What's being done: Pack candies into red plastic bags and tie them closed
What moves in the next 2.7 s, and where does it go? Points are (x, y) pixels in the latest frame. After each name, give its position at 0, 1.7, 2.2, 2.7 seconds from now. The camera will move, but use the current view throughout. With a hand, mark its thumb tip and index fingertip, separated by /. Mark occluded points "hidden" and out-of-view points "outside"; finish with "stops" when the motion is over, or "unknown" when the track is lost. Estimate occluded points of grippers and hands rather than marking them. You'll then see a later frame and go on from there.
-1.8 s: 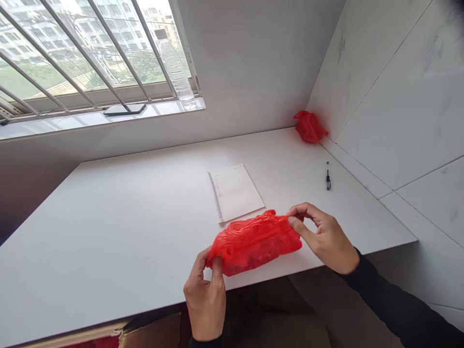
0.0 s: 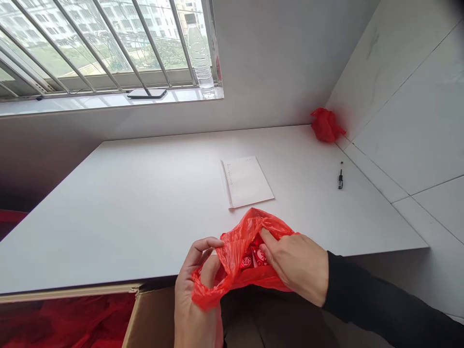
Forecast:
red plastic bag of candies: (245, 259) (237, 250) (240, 252) (248, 247)
right hand: (266, 246)/(268, 247) (264, 258)/(249, 253) (284, 260)/(280, 265) (295, 230)/(283, 208)

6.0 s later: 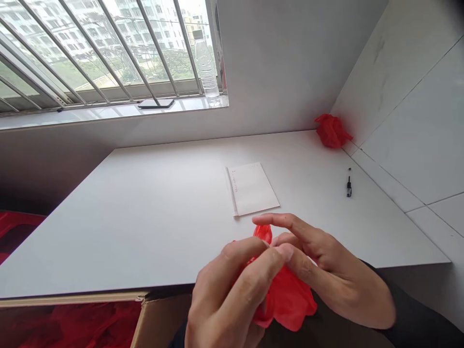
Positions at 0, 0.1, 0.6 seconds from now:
red plastic bag of candies: (281, 288) (270, 275) (263, 254)
right hand: (280, 250)/(256, 239) (274, 250)/(256, 245) (296, 233)/(300, 244)

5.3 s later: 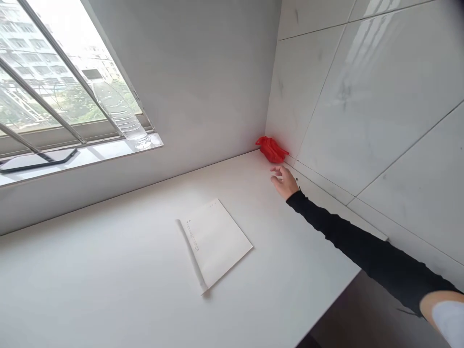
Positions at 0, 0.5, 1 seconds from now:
red plastic bag of candies: (272, 150) (272, 155) (275, 262)
right hand: (269, 175)/(269, 173) (270, 168)/(269, 165) (294, 332)/(273, 291)

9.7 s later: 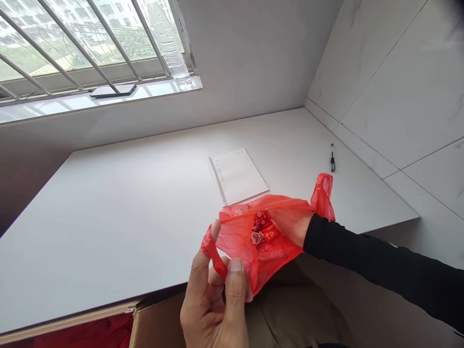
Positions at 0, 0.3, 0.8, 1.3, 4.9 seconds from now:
red plastic bag of candies: (267, 238) (260, 240) (263, 241) (264, 241) (214, 258)
left hand: (238, 251)/(210, 226) (238, 255)/(209, 228) (238, 254)/(210, 226) (236, 257)/(208, 226) (163, 288)/(171, 256)
right hand: (271, 217)/(268, 220) (257, 240)/(253, 231) (271, 226)/(270, 226) (264, 222)/(261, 229) (288, 207)/(289, 217)

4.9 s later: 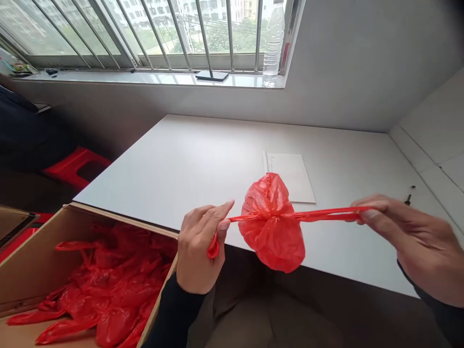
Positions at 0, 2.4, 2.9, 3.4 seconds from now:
red plastic bag of candies: (273, 223) hidden (131, 265) (120, 298)
left hand: (229, 225)/(241, 207) (142, 265)/(146, 256) (135, 299)/(132, 295) (103, 300)/(100, 296)

